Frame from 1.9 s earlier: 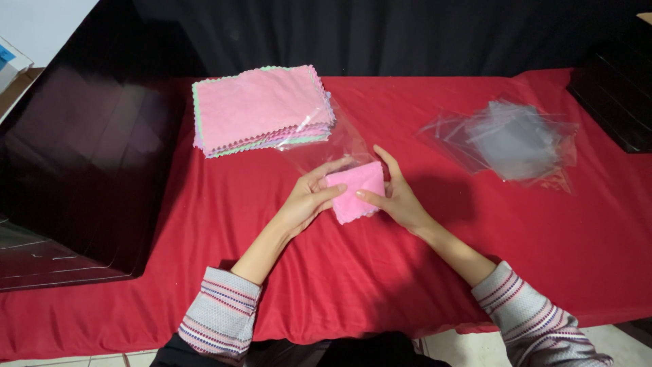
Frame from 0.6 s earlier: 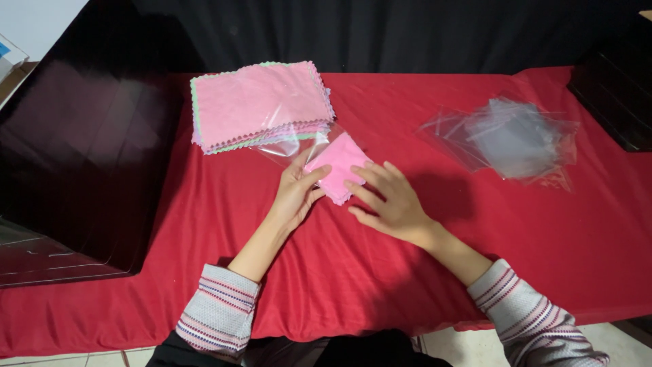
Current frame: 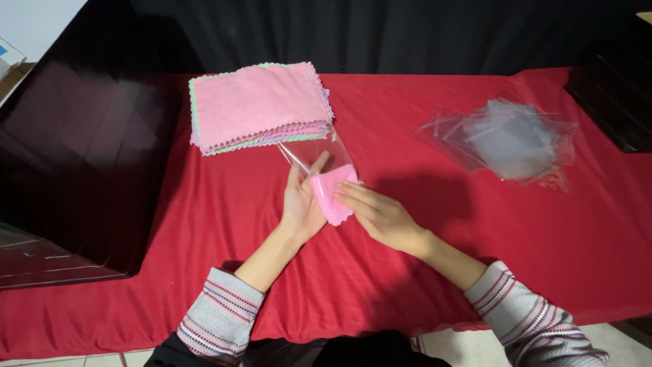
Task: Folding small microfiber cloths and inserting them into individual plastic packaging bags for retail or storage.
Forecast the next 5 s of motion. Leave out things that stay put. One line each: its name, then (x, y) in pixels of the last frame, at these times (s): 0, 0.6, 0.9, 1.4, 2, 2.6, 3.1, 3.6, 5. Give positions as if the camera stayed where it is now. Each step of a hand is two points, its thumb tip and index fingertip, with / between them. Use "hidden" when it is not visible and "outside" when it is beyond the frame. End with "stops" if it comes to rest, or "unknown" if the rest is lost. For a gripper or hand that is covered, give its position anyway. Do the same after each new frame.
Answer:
folded bright pink cloth: (335, 194) (343, 180) (330, 183) (321, 174) (326, 170) (310, 169) (318, 170) (311, 168) (354, 171)
clear plastic bag: (317, 158) (325, 157) (308, 175) (307, 171) (326, 172) (319, 175) (330, 177) (324, 175) (355, 189)
left hand: (296, 161)/(326, 152) (314, 163)/(347, 156) (288, 163)/(322, 153) (278, 155)/(322, 150) (303, 164)/(336, 158) (280, 161)/(309, 144) (284, 146)/(328, 142) (278, 147)/(322, 142) (341, 185)/(340, 172)
right hand: (358, 206)/(340, 196) (376, 195)/(343, 185) (355, 208)/(331, 193) (352, 220)/(328, 194) (338, 224)/(329, 190) (338, 231)/(326, 194) (334, 235)/(325, 197) (340, 231)/(330, 202) (369, 180)/(369, 162)

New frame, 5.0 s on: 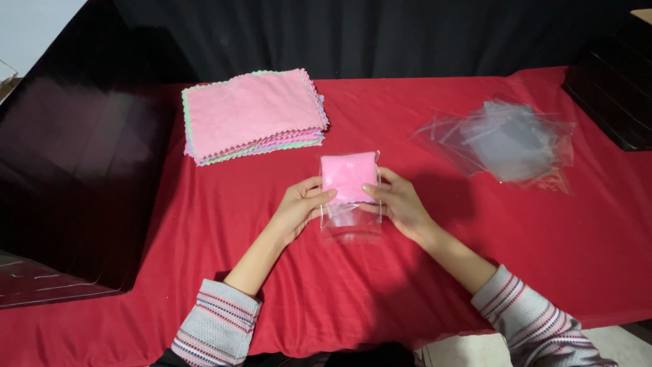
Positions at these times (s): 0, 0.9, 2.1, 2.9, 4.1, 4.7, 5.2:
folded bright pink cloth: (348, 177) (344, 175) (339, 189) hidden hidden hidden hidden
clear plastic bag: (350, 196) (347, 190) (339, 169) hidden hidden hidden hidden
two-sided pink and green cloth: (253, 112) (253, 112) (253, 112) (253, 112) (252, 106) (255, 100) (298, 102)
left hand: (336, 193)/(335, 179) (315, 174)/(323, 171) (325, 181)/(323, 173) outside (245, 145)/(241, 142) (244, 118)/(244, 117) (324, 120)/(325, 115)
right hand: (364, 187)/(364, 168) (368, 189)/(358, 175) (357, 198)/(354, 179) (349, 219)/(340, 191) (349, 218)/(341, 191) (349, 219)/(341, 193) (342, 221)/(332, 186)

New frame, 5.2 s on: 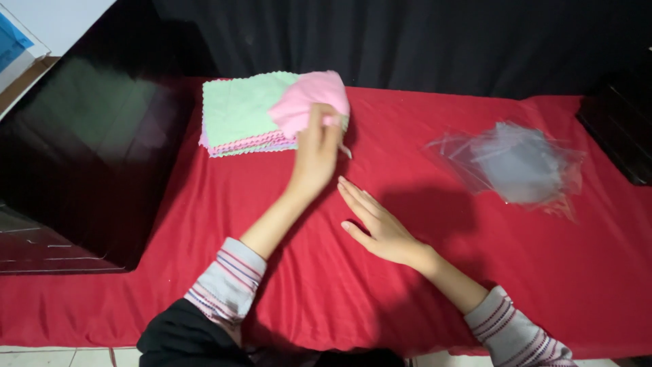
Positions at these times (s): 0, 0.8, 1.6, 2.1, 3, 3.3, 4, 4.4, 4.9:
two-sided pink and green cloth: (314, 104) (371, 145) (351, 190) (346, 191) (345, 190) (345, 190) (345, 190) (345, 190) (344, 183)
left hand: (337, 123)/(339, 119) (362, 168)/(365, 143) (293, 193)/(291, 174) (280, 183)/(278, 157) (321, 188)/(304, 165) (315, 189)/(297, 166) (335, 236)/(328, 188) (304, 227)/(313, 206) (288, 205)/(295, 198)
right hand: (344, 225)/(338, 189) (379, 181)/(387, 163) (410, 187)/(404, 175) (412, 184)/(410, 177) (369, 180)/(372, 159) (381, 178)/(393, 156) (376, 199)/(380, 174) (354, 231)/(349, 200) (387, 210)/(366, 193)

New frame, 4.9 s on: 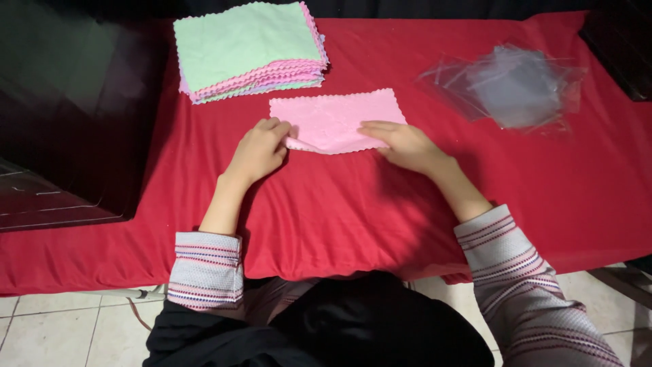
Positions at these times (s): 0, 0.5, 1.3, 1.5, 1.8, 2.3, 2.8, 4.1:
two-sided pink and green cloth: (337, 122) (340, 123) (342, 141) (334, 133) (335, 141) stops
left hand: (281, 150)/(288, 142) (277, 141)/(285, 136) (256, 114)/(258, 111) (265, 115)/(265, 114) (266, 115)/(263, 107) (340, 129)/(327, 109) (295, 133)/(278, 113) (313, 162)/(287, 120)
right hand: (383, 147)/(361, 132) (410, 137)/(390, 128) (416, 117)/(408, 109) (406, 116)/(402, 108) (400, 110)/(406, 91) (323, 150)/(323, 115) (367, 132)/(377, 110) (372, 135)/(372, 115)

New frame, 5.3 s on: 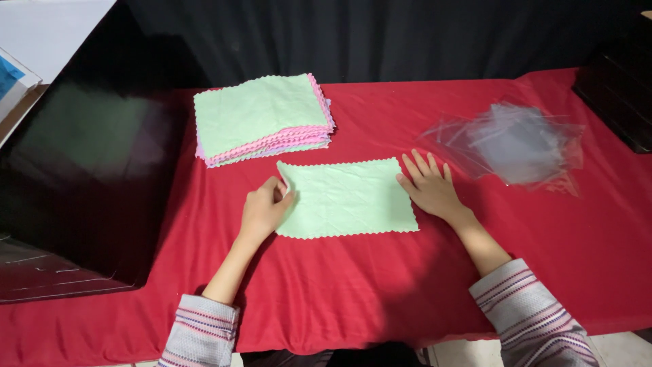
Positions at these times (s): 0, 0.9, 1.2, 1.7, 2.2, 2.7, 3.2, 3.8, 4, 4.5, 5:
two-sided pink and green cloth: (346, 199) (365, 196) (366, 196) (363, 195) (362, 194) (362, 195) (365, 195) (354, 195) (347, 193) (341, 193) (340, 192)
left hand: (293, 197)/(285, 199) (361, 190)/(349, 191) (358, 180)/(348, 190) (337, 204)/(327, 169) (342, 227)/(324, 174) (340, 232)/(324, 175) (338, 234)/(326, 176) (347, 176)/(359, 166) (341, 174)/(354, 166) (325, 174)/(335, 168) (329, 190)/(325, 167)
right hand: (399, 176)/(404, 158) (399, 176)/(403, 156) (399, 176)/(403, 156) (355, 229)/(353, 211) (354, 229)/(355, 222) (367, 209)/(370, 204) (393, 192)/(405, 193) (374, 199)/(380, 156) (365, 210)/(369, 161) (352, 224)/(349, 180) (348, 233)/(337, 196)

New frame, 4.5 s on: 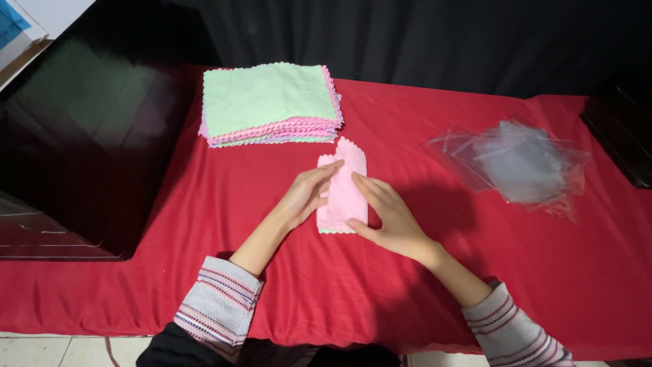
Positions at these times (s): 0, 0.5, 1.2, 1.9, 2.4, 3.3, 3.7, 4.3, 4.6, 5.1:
left hand: (329, 170)/(339, 165) (330, 186)/(329, 163) (325, 199)/(325, 170) (330, 192)/(333, 170) (334, 190)/(343, 168) (358, 189)/(372, 174) (351, 173)/(365, 159) (324, 203)/(329, 172) (329, 243)/(335, 188) (328, 247)/(334, 188)
right hand: (350, 224)/(353, 179) (345, 232)/(338, 194) (347, 234)/(338, 201) (343, 249)/(328, 218) (338, 268)/(322, 228) (339, 265)/(323, 228) (341, 264)/(323, 226) (340, 259)/(323, 225) (344, 243)/(331, 214) (343, 244)/(327, 231)

